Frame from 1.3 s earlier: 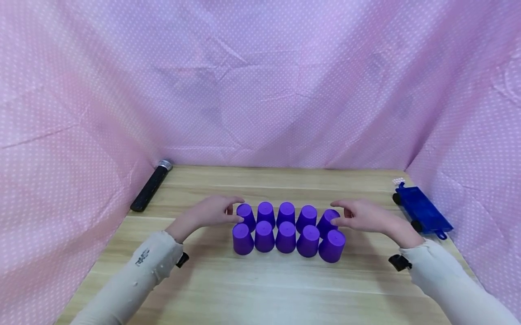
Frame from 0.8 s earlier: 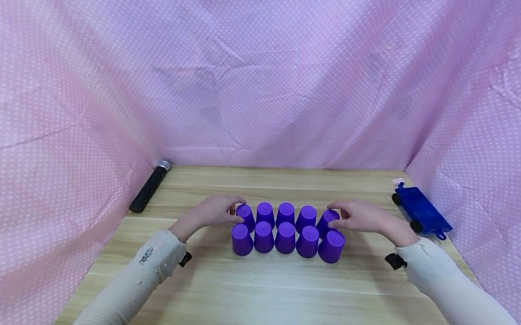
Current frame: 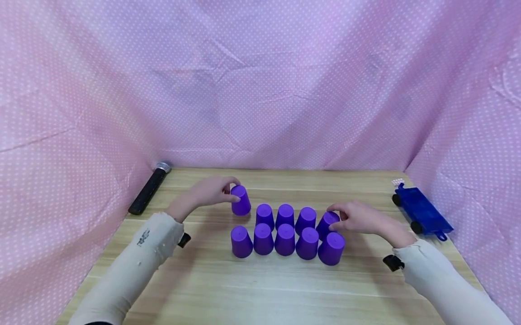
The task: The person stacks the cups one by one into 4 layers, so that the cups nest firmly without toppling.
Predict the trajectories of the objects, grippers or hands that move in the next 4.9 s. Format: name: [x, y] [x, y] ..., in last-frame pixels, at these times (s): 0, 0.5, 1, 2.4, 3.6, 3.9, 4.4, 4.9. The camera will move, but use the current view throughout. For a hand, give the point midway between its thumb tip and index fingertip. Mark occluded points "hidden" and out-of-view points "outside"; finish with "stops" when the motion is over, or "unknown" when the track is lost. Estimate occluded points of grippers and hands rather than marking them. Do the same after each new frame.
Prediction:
purple plastic cup: [240, 200] [266, 184] [285, 186] [285, 192] stops
purple plastic cup: [327, 224] [327, 224] [327, 224] [330, 222] [314, 191] [308, 190] [304, 193] [303, 194]
left hand: [237, 195] [266, 179] [286, 180] [272, 180] [264, 211] stops
right hand: [328, 223] [328, 223] [328, 223] [331, 220] [314, 185] [307, 185] [304, 187] [302, 188]

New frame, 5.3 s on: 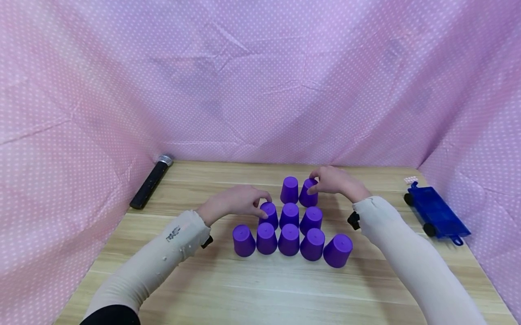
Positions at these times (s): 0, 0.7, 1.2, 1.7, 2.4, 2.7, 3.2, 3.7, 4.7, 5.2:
purple plastic cup: [269, 215] [269, 215] [269, 213] [267, 208] [268, 197] [269, 193] [271, 190] stops
left hand: [267, 213] [267, 213] [267, 211] [265, 203] [265, 191] [267, 187] [268, 184] [268, 181] [270, 182] [271, 185]
right hand: [308, 187] [308, 188] [308, 188] [308, 187] [311, 206] [312, 213] [311, 218] stops

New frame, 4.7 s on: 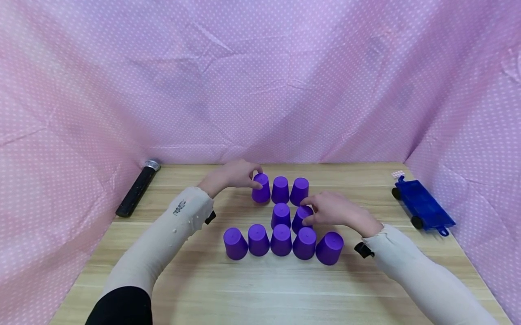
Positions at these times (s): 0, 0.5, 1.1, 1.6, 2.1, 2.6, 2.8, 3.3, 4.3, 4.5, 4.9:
purple plastic cup: [302, 218] [302, 218] [302, 218] [302, 218] [301, 219] [306, 215] [310, 212] [321, 197] stops
left hand: [259, 183] [260, 185] [260, 186] [265, 180] [278, 205] [281, 213] stops
right hand: [301, 216] [301, 216] [300, 216] [300, 217] [301, 217] [305, 212] [309, 208] [321, 193] [320, 188] stops

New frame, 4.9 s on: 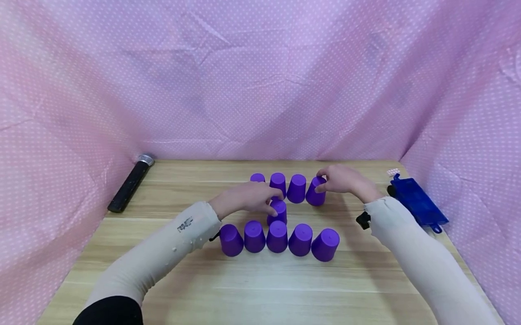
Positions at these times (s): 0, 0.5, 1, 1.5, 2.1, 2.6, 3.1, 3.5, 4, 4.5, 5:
purple plastic cup: [278, 213] [278, 212] [271, 200] [262, 172] [263, 166] stops
left hand: [278, 211] [279, 209] [270, 195] [258, 167] [260, 161] [262, 160] stops
right hand: [317, 186] [316, 185] [315, 184] [315, 183] [329, 195] [327, 221] [324, 237] [324, 240] stops

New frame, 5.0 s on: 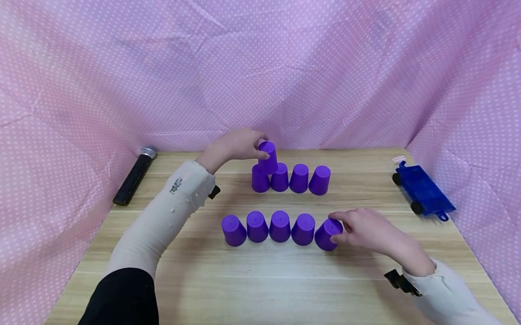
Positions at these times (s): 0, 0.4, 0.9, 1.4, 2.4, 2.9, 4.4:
purple plastic cup: [328, 235] [328, 235] [328, 235] [327, 234] [326, 190] [320, 169] [312, 160]
left hand: [266, 150] [261, 140] [233, 205] [228, 223] [230, 228] stops
right hand: [330, 233] [329, 233] [327, 232] [327, 231] [327, 188] [320, 163] [312, 154]

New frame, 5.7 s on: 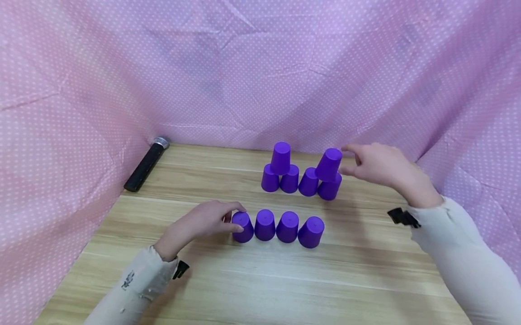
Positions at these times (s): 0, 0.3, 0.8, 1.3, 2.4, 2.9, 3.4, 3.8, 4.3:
purple plastic cup: [243, 227] [243, 227] [242, 226] [243, 190] [305, 152] [308, 156] [307, 159] stops
left hand: [241, 225] [242, 224] [241, 222] [240, 186] [310, 144] [314, 148] [313, 151] stops
right hand: [338, 161] [322, 206] [312, 230] stops

